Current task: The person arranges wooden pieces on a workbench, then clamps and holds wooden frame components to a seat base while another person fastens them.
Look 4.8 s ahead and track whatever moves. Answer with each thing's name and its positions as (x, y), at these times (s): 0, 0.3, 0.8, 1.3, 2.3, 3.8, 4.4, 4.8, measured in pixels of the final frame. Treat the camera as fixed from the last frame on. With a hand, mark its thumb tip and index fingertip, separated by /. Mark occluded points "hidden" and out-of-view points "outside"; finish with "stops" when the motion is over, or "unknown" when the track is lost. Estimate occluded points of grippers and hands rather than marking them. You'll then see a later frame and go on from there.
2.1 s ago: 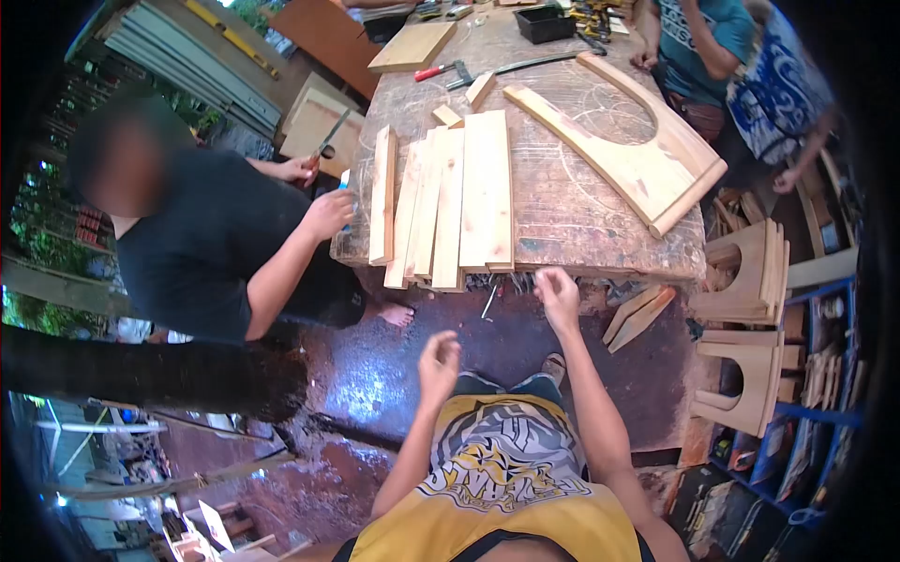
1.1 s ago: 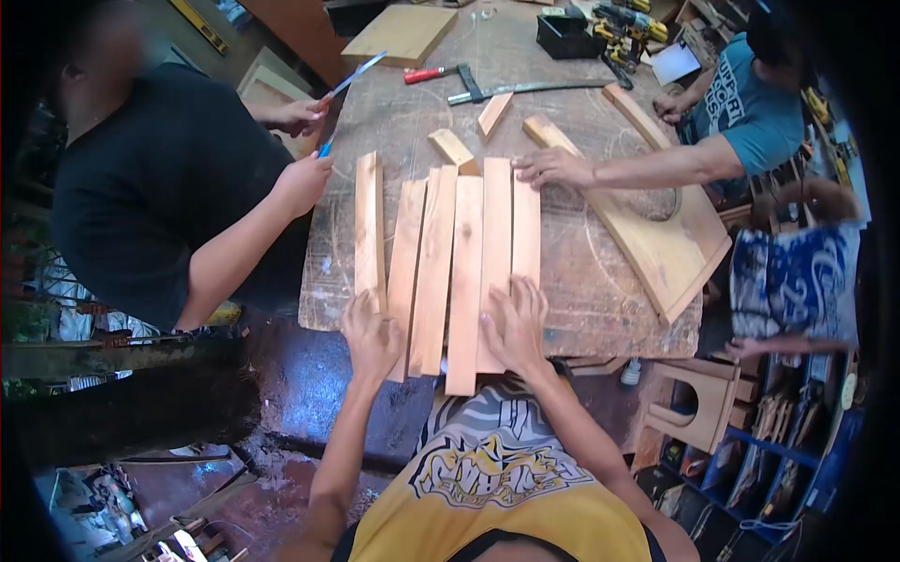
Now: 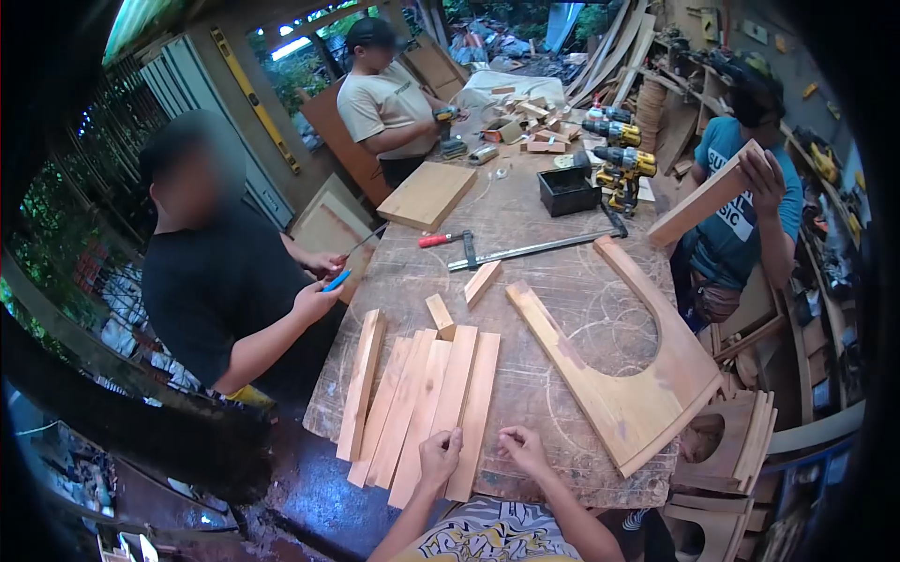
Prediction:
left hand: (457, 426)/(456, 442) (487, 432)/(485, 440) (485, 436)/(485, 445) (491, 440)/(489, 445) (508, 432)/(511, 427) (504, 439)/(502, 430) (498, 438)/(503, 428) (482, 440)/(492, 433)
right hand: (501, 433)/(499, 430) (495, 440)/(495, 427) (489, 442)/(486, 439) (498, 444)/(501, 449) (518, 433)/(513, 435) (516, 446)/(516, 445) (514, 442)/(513, 434) (497, 454)/(493, 435)

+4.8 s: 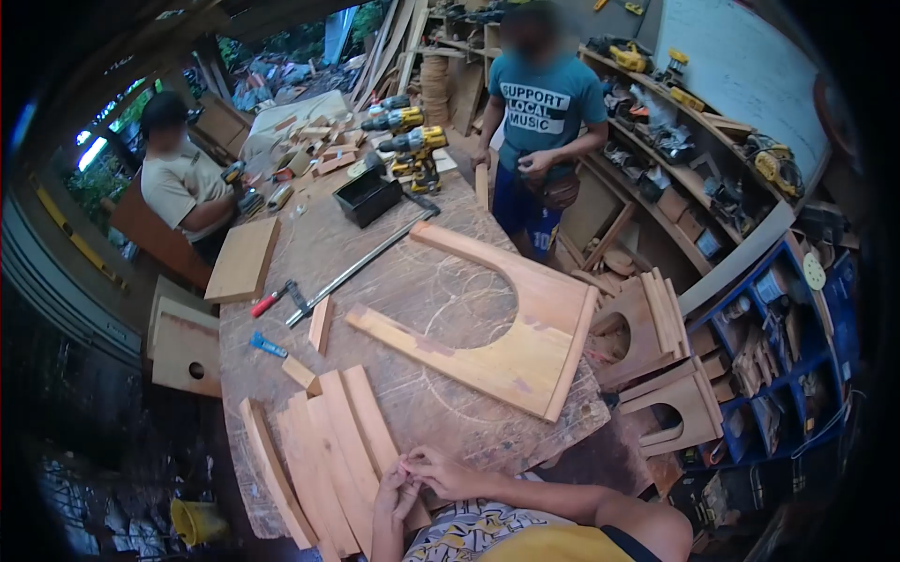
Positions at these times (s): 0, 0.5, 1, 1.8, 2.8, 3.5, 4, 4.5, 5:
left hand: (399, 468)/(405, 457) (428, 467)/(426, 461) (481, 437)/(472, 432) (399, 371)/(396, 364) (383, 315)/(383, 309) (343, 315)/(345, 313) (343, 312)/(345, 318) (347, 310)/(346, 318) (349, 317)/(349, 313)
right hand: (421, 473)/(404, 460) (498, 339)/(497, 315) (491, 337)/(501, 311) (425, 352)/(413, 327) (426, 360)/(435, 334) (533, 310)/(553, 295) stops

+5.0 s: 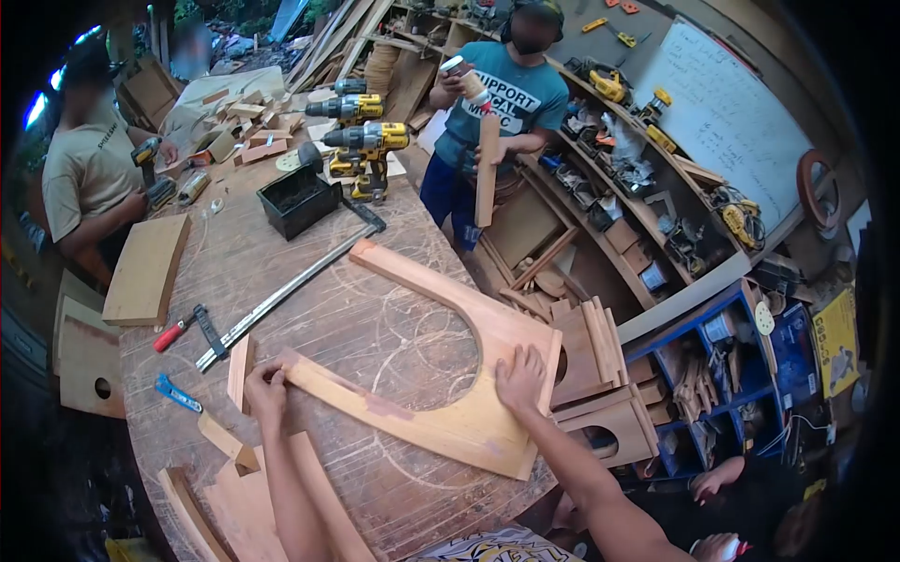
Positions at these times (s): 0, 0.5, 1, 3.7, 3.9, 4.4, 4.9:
U-shaped wooden seat base panel: (485, 400) (487, 398) (490, 391) hidden (491, 403) (448, 427) (467, 418)

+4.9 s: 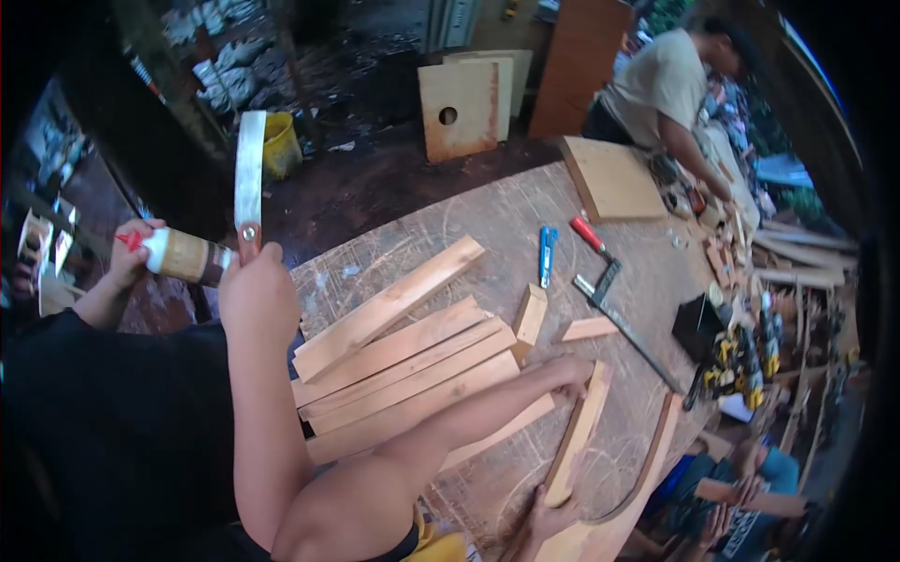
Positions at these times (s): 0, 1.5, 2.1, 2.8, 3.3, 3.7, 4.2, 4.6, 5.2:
left hand: (578, 395)/(572, 390) (588, 407)/(587, 404) (582, 399)/(588, 398) (587, 407)/(583, 400) (589, 407)/(580, 402) (585, 408)/(579, 403) (582, 405)/(574, 401) (577, 406)/(579, 402) (580, 405)/(584, 402)

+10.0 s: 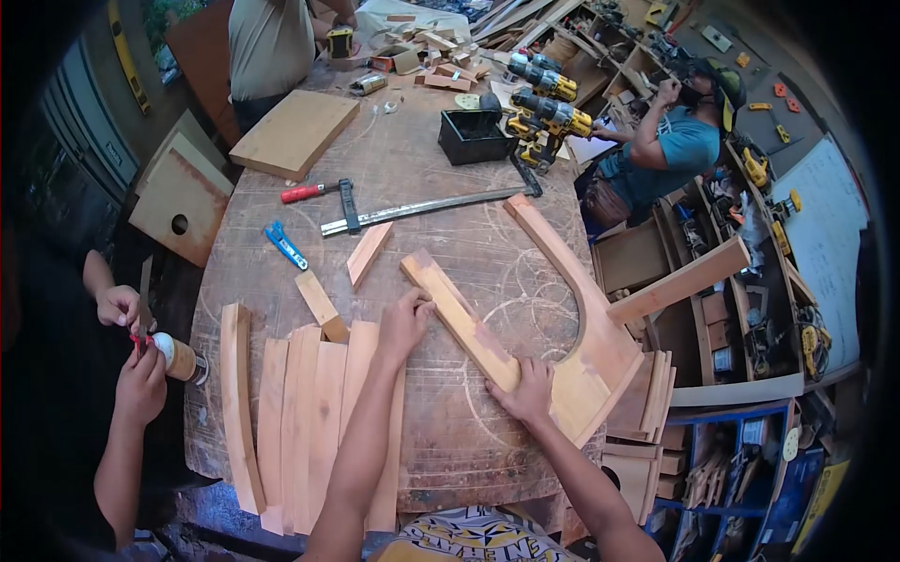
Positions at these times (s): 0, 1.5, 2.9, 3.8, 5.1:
U-shaped wooden seat base panel: (584, 374) (590, 361) (587, 350) (579, 344) (582, 356)
left hand: (426, 301)/(428, 293) (381, 301)/(378, 305) (365, 296)/(366, 296) (370, 298)/(363, 302) (373, 300)/(365, 305)
right hand: (490, 383)/(517, 358) (442, 311)/(461, 289) (438, 305)/(452, 284) (433, 298)/(443, 261) (430, 287)/(437, 260)

